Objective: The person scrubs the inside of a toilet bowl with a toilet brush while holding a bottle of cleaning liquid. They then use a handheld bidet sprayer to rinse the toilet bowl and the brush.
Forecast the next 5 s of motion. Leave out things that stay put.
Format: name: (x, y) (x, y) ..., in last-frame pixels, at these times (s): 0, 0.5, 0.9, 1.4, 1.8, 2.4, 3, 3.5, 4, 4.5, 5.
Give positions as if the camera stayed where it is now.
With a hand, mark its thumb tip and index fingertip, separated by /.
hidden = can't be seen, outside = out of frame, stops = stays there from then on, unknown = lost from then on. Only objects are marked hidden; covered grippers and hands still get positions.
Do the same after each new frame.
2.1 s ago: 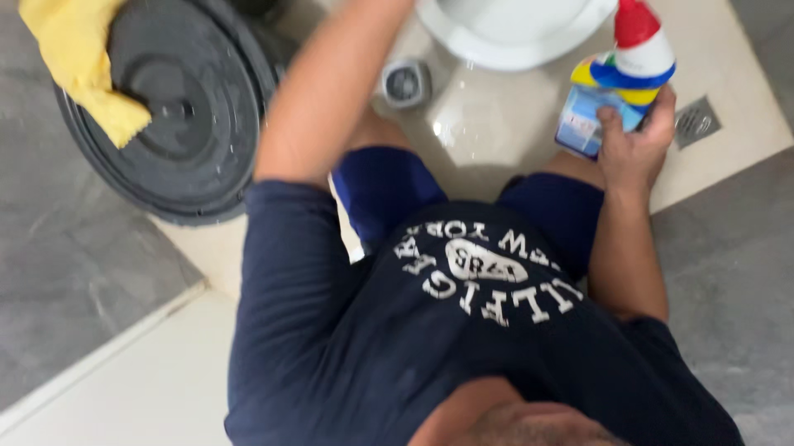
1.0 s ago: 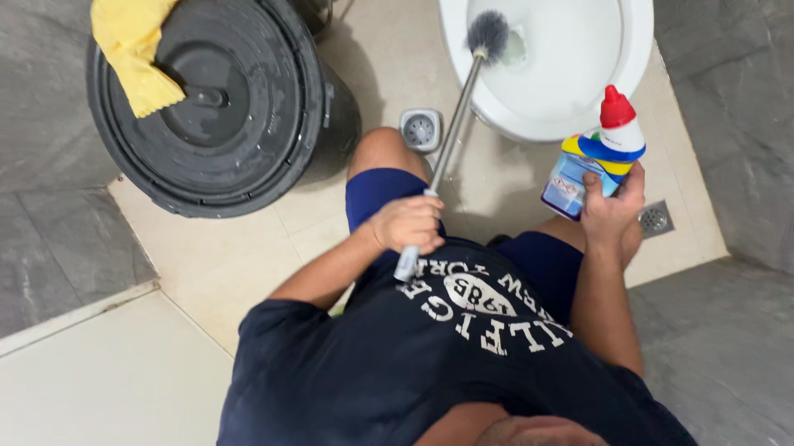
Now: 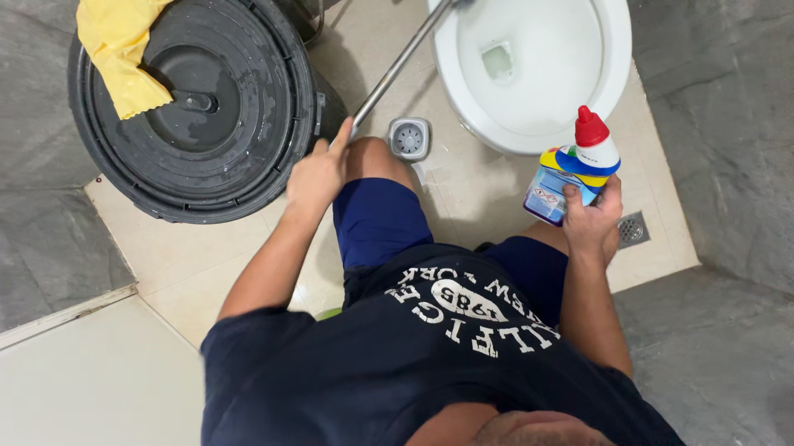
toilet brush with metal handle: (397, 68) (347, 93) (387, 106) (469, 21) (449, 47) (430, 57) (420, 74) (398, 87) (405, 66) (380, 26) outside
toilet cleaner bottle with red cap: (573, 170) (567, 174) (565, 173) (563, 176) (563, 177) (563, 171) (557, 166) (555, 168) stops
left hand: (345, 154)/(347, 120) (341, 172)/(331, 144) (350, 195)/(348, 165) (407, 103)/(410, 70) (395, 130)/(394, 103) (427, 141)/(426, 120) (414, 150)/(414, 130) (373, 180)/(367, 150) (369, 158)/(365, 128) (357, 147)/(344, 117) (368, 85)/(349, 51)
right hand: (567, 185)/(596, 167) (562, 188)/(589, 170) (561, 188)/(588, 169) (559, 192)/(588, 172) (558, 191)/(585, 168) (556, 185)/(585, 163) (549, 184)/(577, 164) (551, 180)/(578, 160) (547, 182)/(574, 162) stops

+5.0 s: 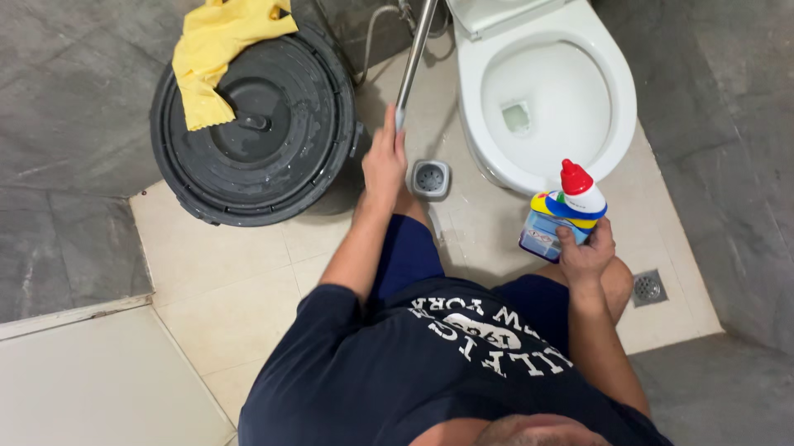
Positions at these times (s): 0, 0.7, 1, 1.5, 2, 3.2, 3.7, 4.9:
toilet brush with metal handle: (414, 56) (416, 16) (435, 12) (436, 1) outside (488, 3) outside outside
toilet cleaner bottle with red cap: (563, 214) (575, 218) (576, 215) (577, 215) (593, 201) (586, 217) (579, 215) (580, 210)
left hand: (402, 132)/(390, 103) (396, 91)/(382, 82) (419, 63)/(403, 62) (418, 55)/(399, 55) (441, 100)/(433, 82) (441, 94)/(431, 96) (463, 18)/outside (442, 36)/outside
right hand: (559, 230)/(586, 212) (571, 228)/(596, 215) (568, 227)/(594, 213) (572, 230)/(598, 213) (587, 220)/(614, 204) (581, 226)/(606, 211) (578, 225)/(602, 206) (578, 223)/(599, 206)

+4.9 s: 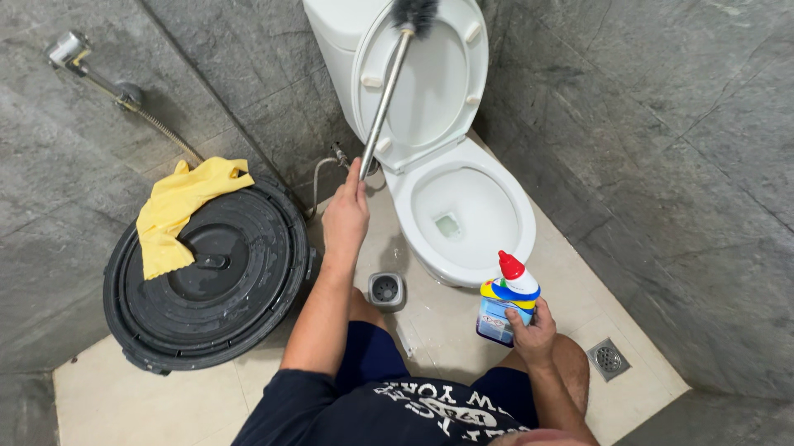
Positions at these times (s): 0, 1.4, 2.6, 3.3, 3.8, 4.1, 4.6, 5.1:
toilet brush with metal handle: (385, 104) (406, 164) (394, 202) (280, 192) (318, 195) (361, 184) (364, 143) (396, 171)
toilet cleaner bottle with red cap: (509, 299) (512, 305) (502, 305) (499, 305) (496, 305) (490, 308) (496, 304) (497, 305)
left hand: (364, 185)/(358, 157) (377, 186)/(388, 163) (376, 230)/(373, 213) (250, 230)/(246, 215) (296, 233)/(291, 214) (346, 249)/(338, 219) (353, 187)/(354, 150) (371, 214)/(375, 187)
right hand: (510, 310)/(523, 292) (510, 316)/(528, 297) (502, 317)/(521, 298) (498, 316)/(516, 294) (496, 314)/(514, 292) (492, 321)/(507, 299) (497, 318)/(515, 296) (497, 318)/(517, 299)

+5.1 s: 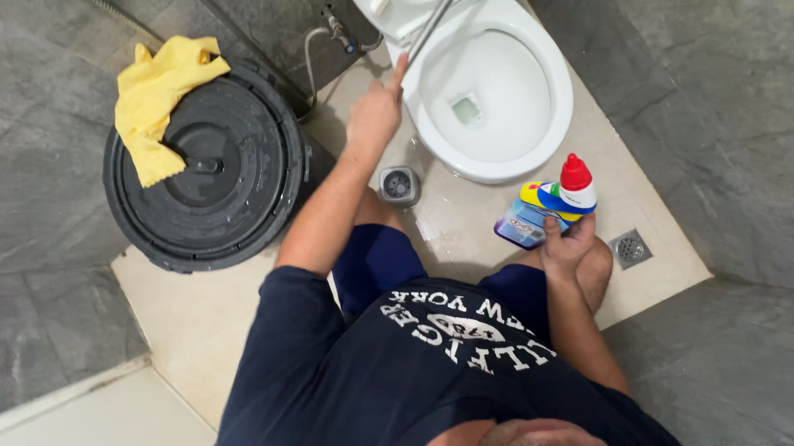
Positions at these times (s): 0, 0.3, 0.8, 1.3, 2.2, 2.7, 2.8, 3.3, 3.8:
toilet brush with metal handle: (428, 30) (445, 74) (476, 105) (486, 129) (577, 42) (629, 72) (594, 51) (634, 217) (608, 119)
toilet cleaner bottle with red cap: (550, 204) (549, 208) (527, 199) (477, 213) (421, 255) (425, 261) (428, 257) (425, 258) (425, 269)
left hand: (397, 96)/(401, 57) (417, 135)/(417, 100) (466, 167)/(476, 143) (476, 248)/(465, 200) (436, 271)/(428, 228) (445, 273)/(442, 238) stops
right hand: (547, 221)/(575, 197) (546, 227)/(576, 204) (527, 213)/(553, 188) (491, 217)/(489, 173) (601, 71)/(602, 81) (663, 94)/(654, 101) (634, 74)/(623, 80) (660, 240)/(654, 240) (641, 146)/(636, 160)

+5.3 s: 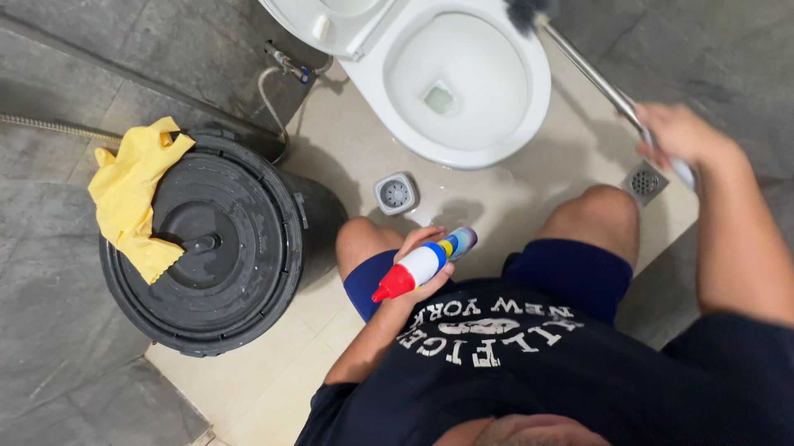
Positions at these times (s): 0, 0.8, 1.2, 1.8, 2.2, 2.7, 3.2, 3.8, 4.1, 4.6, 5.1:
toilet brush with metal handle: (602, 84) (565, 153) (579, 167) (431, 144) (344, 146) (376, 171) (381, 173) (387, 187) (401, 191) (446, 215) (404, 222)
toilet cleaner bottle with red cap: (427, 261) (433, 267) (453, 235) (460, 240) (534, 207) (514, 158) (482, 155) (548, 162) (573, 164) (581, 151) (588, 157)
left hand: (452, 268)/(438, 231) (461, 271)/(454, 238) (467, 263)/(467, 222) (423, 216)/(451, 202) (387, 188)/(377, 179) (384, 209)/(368, 181) (392, 222)/(376, 195) (395, 226)/(379, 199) (392, 239)/(387, 221) (430, 271)/(424, 244) (387, 237)/(410, 213)
right hand: (639, 111)/(623, 121) (584, 187)/(563, 188) (583, 211)/(567, 195) (450, 273)/(451, 243) (527, 249)/(527, 218) (539, 190)/(560, 167) (511, 174)/(525, 151) (577, 186)/(598, 165) (599, 195)/(635, 183) (574, 182)/(600, 165) (570, 179)/(597, 151)

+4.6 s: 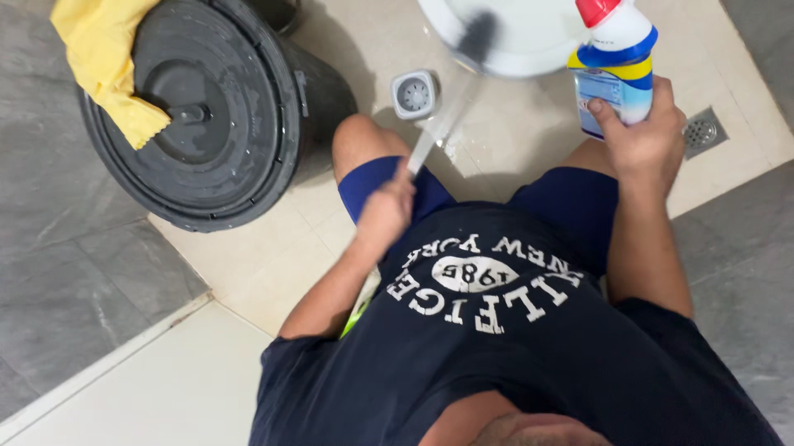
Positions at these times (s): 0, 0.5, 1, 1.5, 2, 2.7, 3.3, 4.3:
toilet brush with metal handle: (434, 126) (380, 126) (315, 121) (394, 116) (383, 33) outside (414, 44) (459, 114)
toilet cleaner bottle with red cap: (614, 68) (622, 79) (618, 80) (621, 59) (611, 65) (633, 67) (618, 76) (629, 74)
left hand: (405, 188)/(403, 156) (358, 141)/(389, 117) (292, 146)/(318, 114) (390, 157)/(390, 134) (385, 57)/(381, 40) (451, 7)/outside (429, 76)/(401, 42) (428, 172)/(427, 133)
right hand: (592, 109)/(631, 92) (590, 105)/(636, 72) (588, 106)/(629, 75) (584, 84)/(634, 43) (578, 93)/(623, 51) (596, 93)/(647, 40) (579, 103)/(622, 54) (583, 111)/(636, 58)

